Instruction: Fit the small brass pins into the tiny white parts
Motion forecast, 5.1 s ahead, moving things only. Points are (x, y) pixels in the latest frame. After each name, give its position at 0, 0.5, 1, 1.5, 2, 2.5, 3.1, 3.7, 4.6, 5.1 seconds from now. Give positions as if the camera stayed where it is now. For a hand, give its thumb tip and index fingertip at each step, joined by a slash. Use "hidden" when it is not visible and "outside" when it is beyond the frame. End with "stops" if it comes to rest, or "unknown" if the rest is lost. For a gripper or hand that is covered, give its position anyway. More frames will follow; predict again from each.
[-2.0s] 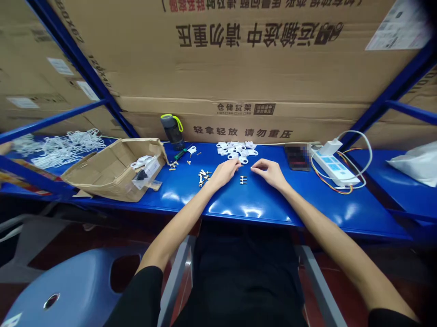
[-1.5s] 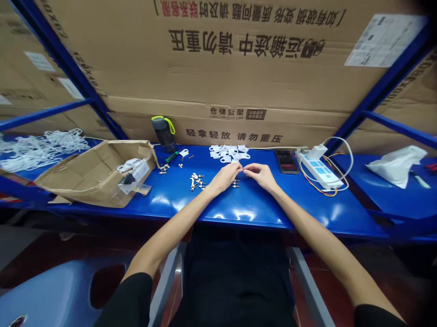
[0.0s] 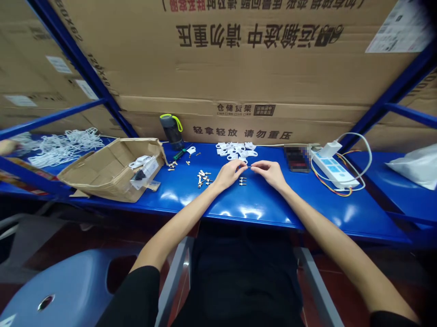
small brass pin with white part: (249, 167) (249, 168) (248, 169) (248, 169) (249, 169) (249, 167) (249, 169) (248, 169) (245, 173) (243, 174)
left hand: (247, 168)/(247, 169) (247, 169)/(247, 169) (247, 169)/(246, 169) (247, 170)/(247, 170) (247, 170)/(246, 170) (247, 168)/(247, 168) (248, 170)/(249, 170) (248, 169)/(247, 171) (242, 172)/(242, 173) (241, 174)/(241, 176)
right hand: (251, 168)/(251, 167) (250, 169)/(251, 168) (250, 170)/(251, 169) (249, 170)/(251, 169) (250, 169)/(250, 170) (250, 170)/(251, 167) (248, 171)/(249, 170) (250, 170)/(249, 171) (247, 173)/(246, 175) (246, 174)/(245, 177)

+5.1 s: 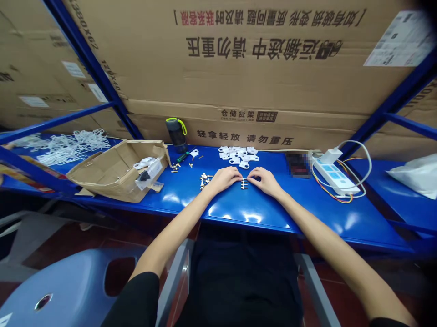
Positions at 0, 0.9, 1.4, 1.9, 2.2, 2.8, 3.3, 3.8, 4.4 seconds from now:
left hand: (243, 178)/(243, 180) (239, 176)/(240, 177) (234, 174)/(235, 169) stops
right hand: (248, 178)/(247, 180) (250, 176)/(249, 178) (253, 175)/(254, 167) (253, 174)/(254, 167) (260, 169)/(261, 163) (265, 163)/(267, 158) (265, 167)/(263, 162) (262, 172)/(257, 168) (239, 184)/(246, 167)

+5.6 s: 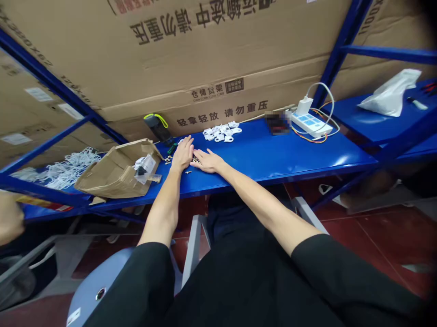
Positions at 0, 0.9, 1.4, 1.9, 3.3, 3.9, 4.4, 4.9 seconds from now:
small brass pin: hidden hidden hidden hidden hidden hidden (207, 157) (232, 143)
left hand: (193, 146)/(194, 139) (195, 144)/(198, 138) (193, 140)/(195, 142) (187, 137)/(188, 145) (187, 133)/(188, 146) (189, 141)/(190, 155) (205, 126)/(206, 141) (231, 139)/(231, 145)
right hand: (190, 164)/(191, 153) (196, 148)/(197, 148) (206, 142)/(203, 143) (209, 150)/(217, 155) (226, 151)/(230, 154) (208, 160)/(204, 160) (210, 157)/(209, 158) (228, 142)/(231, 144)

